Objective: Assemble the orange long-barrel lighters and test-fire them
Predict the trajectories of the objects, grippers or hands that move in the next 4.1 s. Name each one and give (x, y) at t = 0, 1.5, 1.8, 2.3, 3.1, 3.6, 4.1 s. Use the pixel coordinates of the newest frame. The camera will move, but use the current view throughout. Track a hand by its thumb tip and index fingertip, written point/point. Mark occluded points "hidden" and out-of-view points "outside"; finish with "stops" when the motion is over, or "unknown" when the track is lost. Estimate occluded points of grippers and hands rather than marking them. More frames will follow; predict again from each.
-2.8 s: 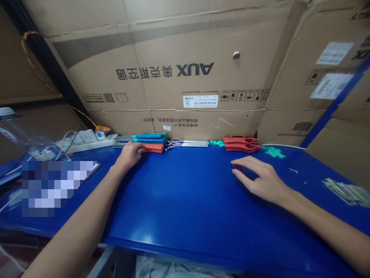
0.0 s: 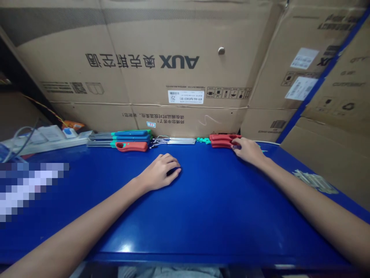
red-orange lighter shell half: hidden (196, 163) (198, 163) (201, 172) (186, 164) (200, 194) (199, 183)
red-orange lighter shell half: hidden (198, 160) (200, 160) (202, 167) (207, 174) (199, 166) (199, 172)
small purple-handled screwdriver: hidden (244, 145) (244, 144) (228, 161) (224, 177) (224, 174) (225, 174)
left hand: (180, 171)/(181, 170) (198, 171)/(197, 168) (195, 172)/(195, 168) (194, 175)/(197, 168) (195, 171)/(192, 157) (192, 192)/(195, 169) (194, 187)/(185, 179)
right hand: (234, 147)/(230, 145) (255, 136)/(249, 141) (263, 130)/(255, 137) (223, 158)/(224, 162) (211, 181)/(211, 175) (217, 173)/(210, 169) (216, 175)/(210, 171)

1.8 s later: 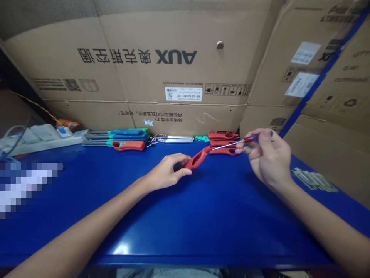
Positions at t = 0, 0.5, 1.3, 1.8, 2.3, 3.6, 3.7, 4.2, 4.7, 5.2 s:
red-orange lighter shell half: (196, 161) (198, 171) (183, 162) (198, 193) (197, 182) (195, 179) stops
red-orange lighter shell half: (198, 158) (198, 166) (204, 173) (196, 164) (197, 170) (196, 167) stops
small purple-handled screwdriver: (243, 141) (226, 159) (222, 175) (222, 172) (224, 172) (229, 163) stops
metal barrel with white wires: hidden hidden hidden hidden hidden (180, 143) (181, 144) (181, 156) (185, 154) (189, 159)
green plastic trigger: hidden hidden hidden hidden hidden hidden hidden hidden (255, 147) (216, 159)
left hand: (192, 170)/(193, 166) (191, 174)/(194, 167) (193, 170)/(190, 155) (190, 191)/(193, 168) (191, 186)/(183, 178) (177, 145)/(177, 144) (177, 145)/(178, 146) (174, 154)/(175, 156) (178, 154)/(182, 152) (181, 159)/(185, 158)
right hand: (263, 126)/(255, 134) (221, 157)/(222, 160) (210, 180)/(210, 173) (215, 172)/(208, 168) (214, 173)/(208, 169) (211, 177)/(209, 171) (211, 177)/(209, 171) (252, 146)/(250, 144) (254, 150)/(252, 149) (219, 161)/(215, 158)

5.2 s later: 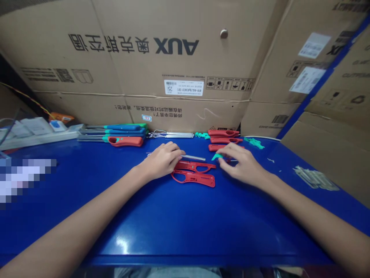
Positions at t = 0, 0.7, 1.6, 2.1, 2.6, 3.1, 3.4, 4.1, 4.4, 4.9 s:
metal barrel with white wires: (188, 157) (195, 163) (203, 185) (203, 185) (203, 190) stops
green plastic trigger: (217, 157) (210, 165) (208, 173) (192, 172) (185, 175) stops
left hand: (180, 156)/(185, 155) (190, 164)/(192, 163) (203, 174)/(207, 172) (188, 170)/(189, 172) (181, 171)/(182, 173) (183, 171)/(185, 172) (180, 169)/(184, 171) (183, 169)/(182, 173) stops
right hand: (220, 158)/(215, 155) (212, 171)/(213, 168) (209, 182)/(208, 176) (207, 201)/(212, 185) (210, 193)/(208, 187) (210, 189)/(214, 186) stops

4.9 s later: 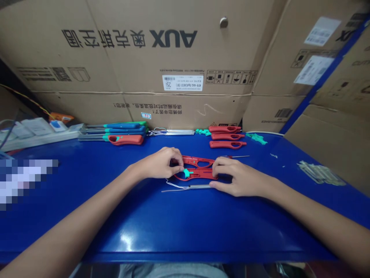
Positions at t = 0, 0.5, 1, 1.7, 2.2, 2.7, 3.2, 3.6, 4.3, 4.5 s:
metal barrel with white wires: (204, 186) (204, 186) (204, 186) (205, 178) (207, 167) stops
left hand: (182, 169)/(182, 171) (188, 172)/(182, 171) (188, 173)/(182, 172) (193, 188)/(193, 180) (195, 170)/(195, 171) (195, 170)/(194, 173) (195, 175)/(194, 175) (195, 170)/(194, 174) stops
right hand: (211, 185)/(216, 182) (211, 185)/(215, 182) (212, 185)/(215, 182) (212, 178)/(211, 181) (215, 169)/(210, 171) (214, 170)/(211, 168) (215, 168)/(209, 170) (215, 169)/(209, 172) stops

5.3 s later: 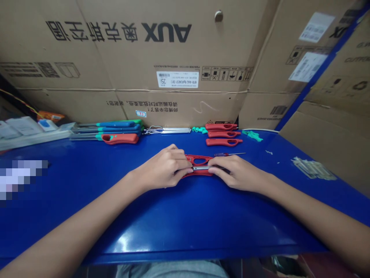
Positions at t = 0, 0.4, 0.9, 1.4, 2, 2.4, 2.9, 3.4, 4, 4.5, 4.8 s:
right hand: (210, 169)/(206, 170) (210, 170)/(205, 170) (210, 170)/(206, 168) (210, 168)/(205, 165) (211, 168)/(204, 163) (211, 168)/(206, 163) (214, 165)/(213, 165) (215, 164)/(214, 166) (215, 163)/(215, 166) (213, 164)/(212, 165) (212, 164)/(208, 162)

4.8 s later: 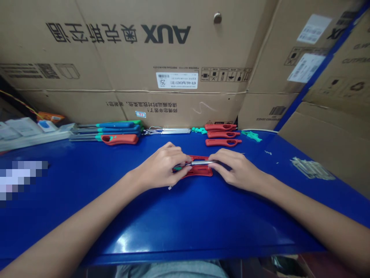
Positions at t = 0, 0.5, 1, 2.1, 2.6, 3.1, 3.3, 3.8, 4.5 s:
metal barrel with white wires: (203, 162) (203, 161) (205, 157) (180, 153) (181, 158) (181, 159) (181, 159) (162, 159) (160, 166)
left hand: (190, 167)/(191, 167) (191, 162)/(193, 164) (196, 165)/(197, 154) (183, 156)/(184, 153) (184, 161)/(184, 161) (183, 161)/(185, 163) (182, 162)/(186, 164) (169, 161)/(171, 164) (166, 166)/(171, 166)
right hand: (211, 165)/(207, 163) (212, 163)/(207, 163) (215, 160)/(210, 159) (212, 161)/(208, 154) (209, 167)/(209, 164) (207, 172)/(205, 170) (207, 171)/(204, 172) (194, 167)/(191, 168) (191, 172)/(188, 173)

